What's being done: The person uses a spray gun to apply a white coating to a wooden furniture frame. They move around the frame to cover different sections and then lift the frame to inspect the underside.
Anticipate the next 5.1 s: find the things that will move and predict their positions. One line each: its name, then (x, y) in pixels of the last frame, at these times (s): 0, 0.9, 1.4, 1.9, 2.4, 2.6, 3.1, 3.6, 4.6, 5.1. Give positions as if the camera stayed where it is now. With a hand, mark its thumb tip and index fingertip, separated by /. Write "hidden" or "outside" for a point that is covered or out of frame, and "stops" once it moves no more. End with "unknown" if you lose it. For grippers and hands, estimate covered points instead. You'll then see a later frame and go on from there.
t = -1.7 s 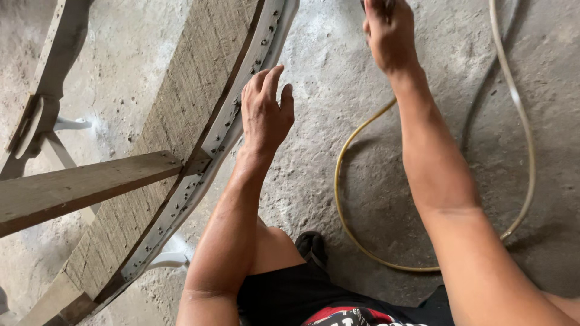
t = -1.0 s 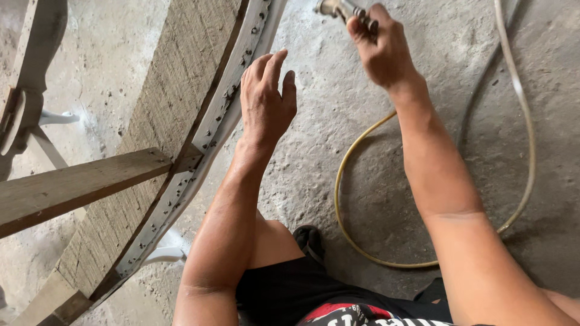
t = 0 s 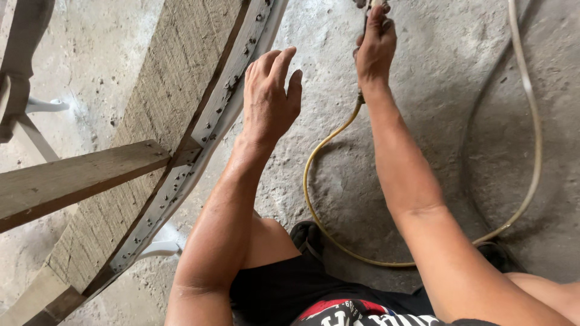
metal spray gun with paint cup: (373, 5) outside hidden outside outside outside outside hidden hidden hidden
yellow air hose: (311, 208) (380, 152) (367, 143) (395, 13) outside outside outside hidden hidden hidden
left hand: (298, 73)/(292, 49) (381, 155)/(378, 149) (348, 158)/(333, 165) (373, 30)/(360, 32) outside outside outside unknown
right hand: (379, 11)/(368, 28) outside unknown

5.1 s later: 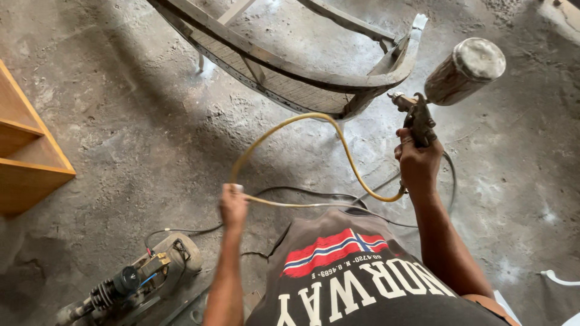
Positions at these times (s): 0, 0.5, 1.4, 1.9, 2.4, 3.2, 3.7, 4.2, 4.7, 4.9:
metal spray gun with paint cup: (433, 98) (357, 97) (249, 19) (151, 18) outside outside outside outside outside outside
yellow air hose: (237, 168) (94, 160) (113, 115) outside outside (17, 23) outside outside outside outside
left hand: (237, 189)/(239, 191) outside (113, 126)/(112, 131) outside unknown
right hand: (402, 132)/(399, 133) (350, 125)/(349, 121) (251, 43)/(251, 44) (148, 46)/(149, 45) (87, 17)/(91, 15) outside outside outside outside outside

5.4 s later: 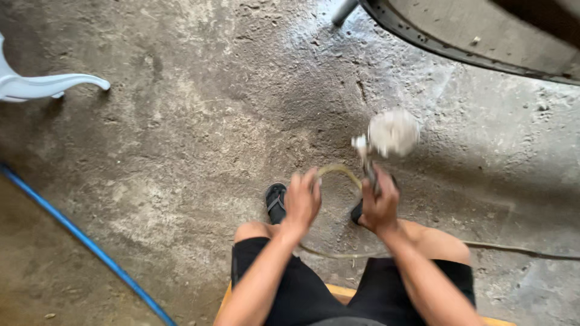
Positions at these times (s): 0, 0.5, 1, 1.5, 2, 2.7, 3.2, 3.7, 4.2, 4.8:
metal spray gun with paint cup: (376, 145) (365, 57) (347, 57) (349, 55) (384, 82) (339, 49) (339, 55) (360, 77) (416, 106) (377, 75)
yellow air hose: (326, 169) (330, 99) (322, 98) (317, 93) (320, 96) (306, 83) (309, 107) (321, 95) (331, 89) (332, 89)
left hand: (320, 180)/(318, 170) (322, 105)/(323, 104) (314, 103)/(317, 99) (309, 97)/(312, 95) (311, 96)/(315, 94) (299, 91)/(303, 88) (302, 96)/(304, 95) (313, 95)/(312, 93) (321, 92)/(320, 90) (330, 92)/(324, 90)
right hand: (367, 179)/(372, 165) (353, 77)/(365, 78) (338, 76)/(353, 78) (337, 73)/(348, 78) (368, 94)/(369, 97) (332, 50)/(341, 53) (328, 65)/(338, 70) (340, 98)/(346, 99) (391, 113)/(390, 111) (358, 89)/(362, 90)

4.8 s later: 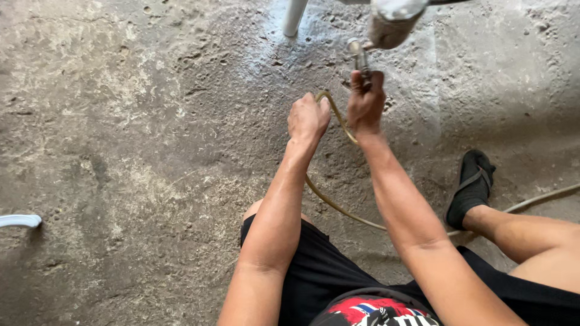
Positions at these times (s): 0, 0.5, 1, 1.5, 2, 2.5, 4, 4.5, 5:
metal spray gun with paint cup: (373, 45) (417, 49) (343, 18) (333, 46) (320, 42) (320, 21) outside outside outside
yellow air hose: (324, 94) (330, 94) (302, 83) (332, 120) (313, 110) (300, 73) (404, 104) (479, 105) (498, 102)
left hand: (324, 98)/(314, 102) (331, 97)/(321, 100) (305, 96)/(298, 102) (318, 102)/(311, 110) (300, 97)/(297, 103) (297, 82)/(293, 82) (388, 117)/(381, 116) (464, 115)/(459, 112) (498, 102)/(480, 98)
right hand: (359, 72)/(361, 76) (395, 77)/(391, 82) (335, 56)/(346, 57) (328, 66)/(343, 70) (318, 73)/(328, 76) (309, 74)/(320, 68) outside outside outside

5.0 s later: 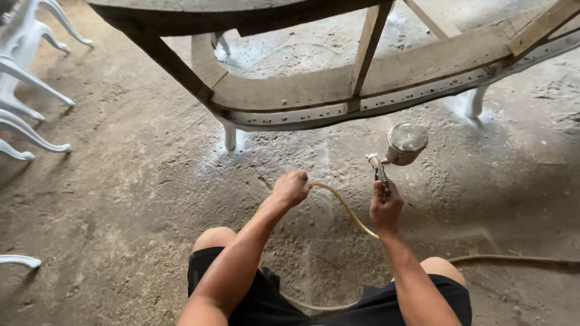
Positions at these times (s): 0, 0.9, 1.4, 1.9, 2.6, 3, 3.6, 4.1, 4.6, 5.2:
metal spray gun with paint cup: (390, 159) (343, 145) (324, 142) (370, 136) (286, 143) (340, 136) (340, 139) (264, 143) (278, 138) (244, 141)
yellow air hose: (317, 184) (300, 181) (302, 189) (318, 179) (289, 200) (309, 187) (314, 185) (254, 190) (248, 187) (245, 182)
left hand: (313, 183)/(307, 182) (297, 180)/(287, 182) (297, 176)/(288, 181) (314, 175)/(305, 173) (291, 172)/(279, 169) (304, 174)/(293, 175) (309, 166)/(295, 162) (245, 167)/(234, 167) (237, 163)/(226, 165) (230, 156)/(226, 159)
right hand: (378, 180)/(378, 184) (338, 165)/(338, 170) (319, 158)/(325, 163) (357, 149)/(365, 157) (288, 164)/(295, 163) (334, 152)/(339, 159) (336, 152)/(342, 159) (262, 156)/(270, 160) (271, 154)/(277, 159) (245, 160)/(254, 154)

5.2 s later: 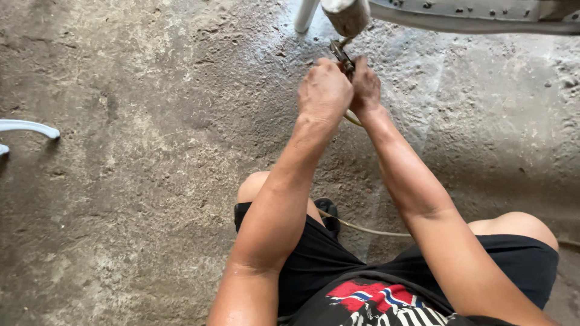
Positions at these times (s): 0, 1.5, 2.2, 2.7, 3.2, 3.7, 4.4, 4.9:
metal spray gun with paint cup: (343, 40) outside outside outside outside outside outside outside
yellow air hose: (349, 118) (550, 102) outside (568, 138) (574, 131) outside outside outside
left hand: (337, 72)/(326, 73) (526, 121)/(538, 99) outside outside outside outside outside outside
right hand: (336, 71)/(352, 65) outside outside outside outside outside outside outside

